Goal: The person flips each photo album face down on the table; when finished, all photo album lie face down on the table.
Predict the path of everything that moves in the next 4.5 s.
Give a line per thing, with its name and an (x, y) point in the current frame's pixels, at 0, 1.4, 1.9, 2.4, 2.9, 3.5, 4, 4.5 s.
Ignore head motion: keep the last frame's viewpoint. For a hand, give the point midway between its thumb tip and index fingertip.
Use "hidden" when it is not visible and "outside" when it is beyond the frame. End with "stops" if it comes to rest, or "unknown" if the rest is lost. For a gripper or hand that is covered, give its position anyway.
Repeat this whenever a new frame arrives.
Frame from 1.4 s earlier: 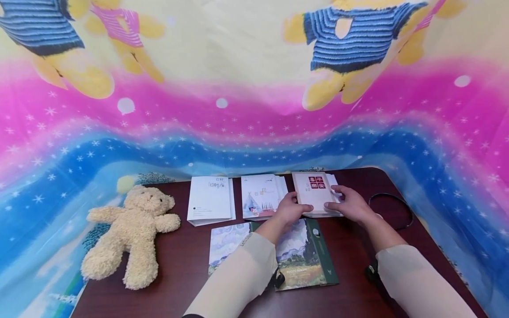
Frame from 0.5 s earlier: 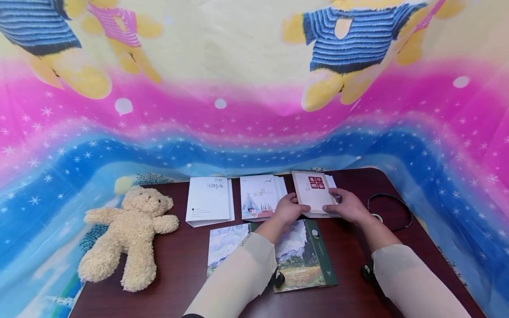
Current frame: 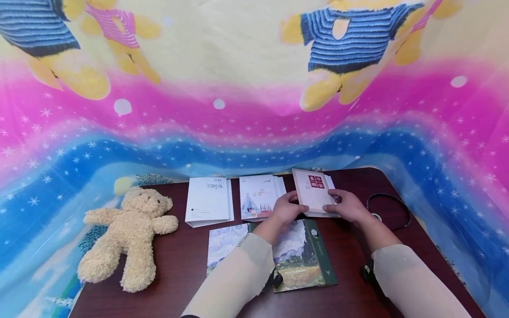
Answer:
left hand: (307, 200) (309, 192) (310, 190) (311, 188) (312, 186) (315, 186) (320, 185) (325, 186)
right hand: (329, 199) (324, 200) (322, 199) (319, 198) (317, 198) (317, 183) (319, 172) (323, 173)

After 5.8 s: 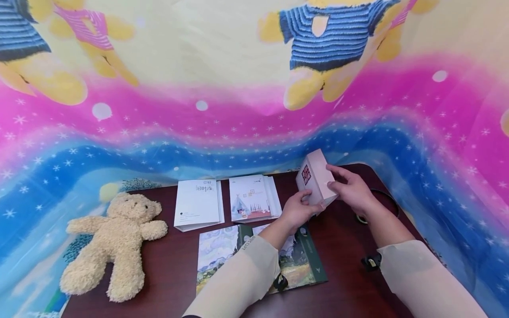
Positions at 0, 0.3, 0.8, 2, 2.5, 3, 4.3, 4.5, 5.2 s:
pink photo album with red characters: (316, 180) (315, 181) (314, 182) (308, 188) stops
right hand: (330, 174) (333, 174) (336, 174) (334, 187) (334, 191) (331, 191) (301, 190) (296, 190) (280, 192)

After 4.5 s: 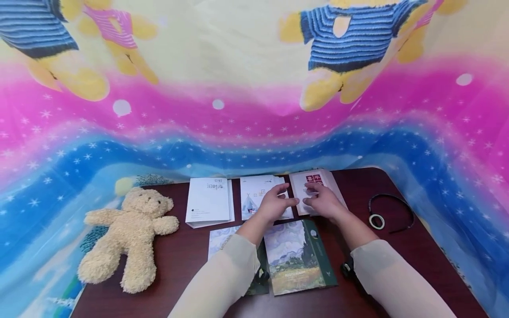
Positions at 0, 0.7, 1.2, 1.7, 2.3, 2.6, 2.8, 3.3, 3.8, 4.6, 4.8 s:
left hand: (297, 192) (278, 190) (265, 191) (255, 192) (252, 197) (253, 201) (253, 203) (251, 202) (250, 199) stops
right hand: (308, 192) (291, 193) (283, 195) (277, 197) (277, 199) (276, 199) (276, 200) (275, 200) (275, 199) stops

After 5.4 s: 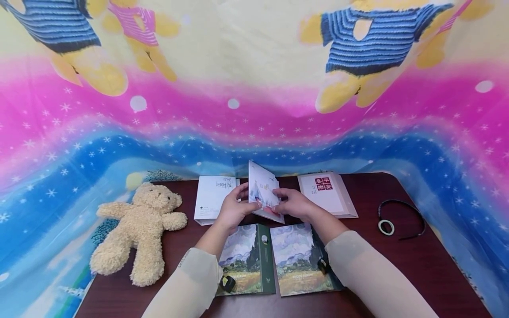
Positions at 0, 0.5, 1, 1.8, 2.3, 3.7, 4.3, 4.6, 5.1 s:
illustrated photo album with blue spine: (265, 190) (262, 189) (258, 188) (253, 187) (253, 187) (265, 186) (270, 187) (272, 189) (274, 191)
left hand: (258, 194) (257, 191) (257, 189) (258, 187) (261, 187) (274, 192) (277, 199) (277, 200) (272, 205)
right hand: (275, 201) (270, 201) (265, 200) (260, 201) (260, 190) (275, 180) (285, 181) (289, 183) (294, 186)

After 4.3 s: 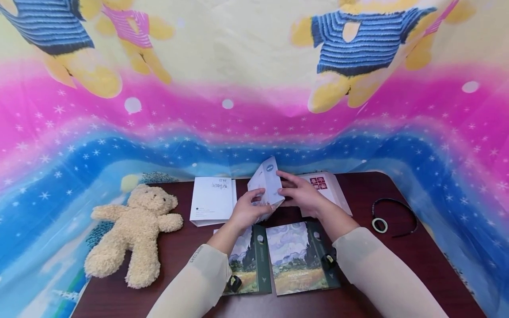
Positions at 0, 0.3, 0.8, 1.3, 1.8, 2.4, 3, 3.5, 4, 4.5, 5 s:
illustrated photo album with blue spine: (265, 187) (267, 189) (269, 191) (269, 194) (269, 195) stops
left hand: (272, 199) (272, 200) (267, 204) (264, 206) (263, 206) (262, 205) (262, 203) (261, 202) (256, 202) (246, 199) (236, 198)
right hand: (280, 181) (284, 183) (289, 186) (292, 190) (293, 194) (295, 199) (292, 201) (291, 200) (284, 198) (270, 197) (257, 197)

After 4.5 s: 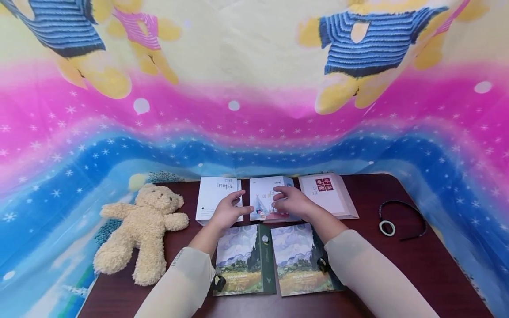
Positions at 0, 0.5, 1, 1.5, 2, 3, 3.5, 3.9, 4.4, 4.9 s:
left hand: (252, 200) (241, 198) (228, 199) (217, 200) (210, 203) (205, 208) (204, 208) (204, 205) (204, 202) (203, 199)
right hand: (275, 197) (263, 198) (250, 200) (241, 203) (235, 208) (232, 210) stops

